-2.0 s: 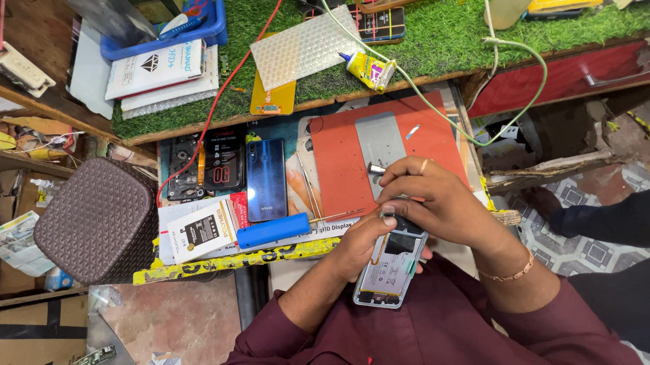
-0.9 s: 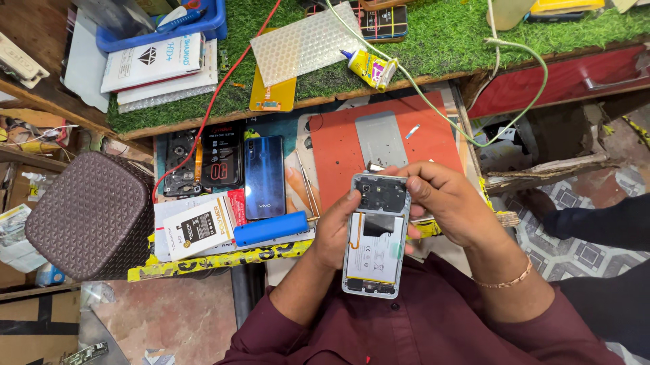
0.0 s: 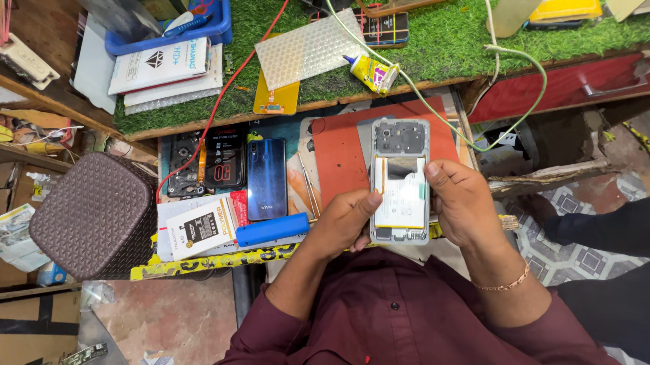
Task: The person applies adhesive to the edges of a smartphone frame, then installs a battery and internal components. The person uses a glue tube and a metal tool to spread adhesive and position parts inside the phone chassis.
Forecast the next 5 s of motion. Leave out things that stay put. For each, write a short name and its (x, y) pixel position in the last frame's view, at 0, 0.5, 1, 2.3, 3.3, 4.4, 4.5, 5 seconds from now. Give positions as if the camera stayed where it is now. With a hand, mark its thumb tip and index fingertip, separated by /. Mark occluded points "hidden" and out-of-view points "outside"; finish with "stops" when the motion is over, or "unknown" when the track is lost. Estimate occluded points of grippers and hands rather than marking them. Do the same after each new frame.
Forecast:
opened smartphone chassis with battery: (400, 181) (389, 165) (397, 164) (412, 183) (402, 182) (415, 176) (413, 174) (415, 170)
left hand: (374, 194)/(389, 218) (356, 178)/(379, 188) (393, 211)/(408, 198) (406, 195)/(407, 179) (398, 194)/(393, 175) (383, 178)/(399, 164) (381, 177)/(396, 164) (387, 180)/(387, 164)
right hand: (435, 166)/(416, 176) (425, 182)/(410, 200) (439, 175)/(424, 194) (413, 195)/(423, 175) (411, 189)/(421, 172) (425, 182)/(442, 163) (428, 182)/(443, 164) (441, 175)/(451, 152)

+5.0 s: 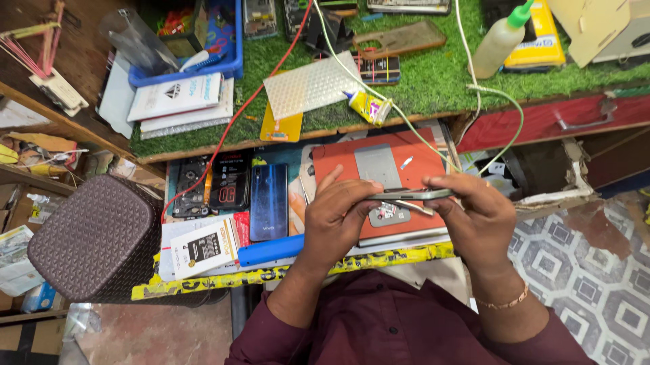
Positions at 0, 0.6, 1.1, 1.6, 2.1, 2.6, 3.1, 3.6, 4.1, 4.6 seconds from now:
opened smartphone chassis with battery: (404, 194) (408, 203) (399, 200) (399, 199) (395, 198) (394, 190) (383, 183) (396, 192) (403, 182) (402, 190)
left hand: (379, 203)/(379, 188) (405, 213)/(404, 198) (394, 210)/(391, 200) (389, 210)/(388, 197) (384, 214)/(383, 192) (380, 198)/(383, 182) (339, 184)/(336, 168) (386, 197)/(388, 178) (374, 189)/(371, 174) (381, 192)/(388, 175)
right hand: (427, 198)/(435, 178) (409, 205)/(413, 190) (399, 208)/(410, 191) (400, 208)/(413, 189) (413, 202)/(424, 189) (403, 199)/(418, 175) (417, 191)/(428, 177) (409, 196)/(414, 187) (422, 187)/(433, 170) (408, 194)/(420, 182)

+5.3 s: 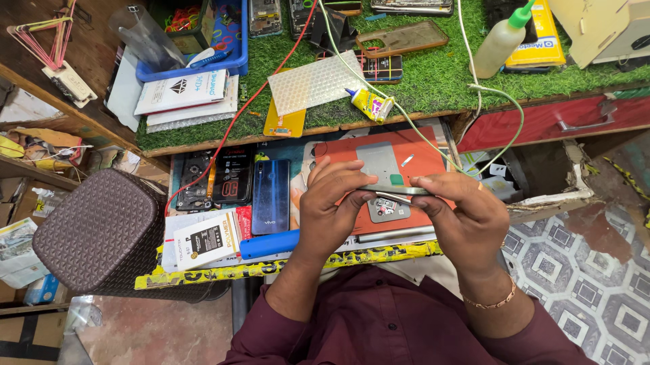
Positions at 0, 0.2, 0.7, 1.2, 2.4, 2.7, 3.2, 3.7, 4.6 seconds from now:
opened smartphone chassis with battery: (394, 189) (396, 190) (396, 196) (390, 192) (382, 165) (353, 182) (348, 188) (333, 188) (325, 187)
flat metal pry tool: (398, 200) (398, 200) (398, 200) (398, 200) (398, 200) (401, 207) (403, 214) (421, 177) (426, 180)
silver cylindrical screwdriver: (397, 233) (397, 233) (397, 233) (397, 233) (397, 233) (397, 233) (397, 233) (397, 233) (412, 219)
left hand: (376, 195)/(374, 181) (383, 201)/(380, 181) (381, 203)/(379, 186) (372, 201)/(368, 188) (329, 190)/(307, 144) (312, 166)/(363, 153) (314, 172)/(358, 161) (299, 177)/(339, 160) (289, 182)/(324, 156)
right hand: (415, 198)/(424, 181) (411, 200)/(421, 188) (396, 204)/(414, 185) (402, 199)/(414, 183) (416, 194)/(428, 183) (379, 228)/(378, 220) (416, 220)/(412, 200) (432, 204)/(435, 192) (444, 239)/(427, 227)

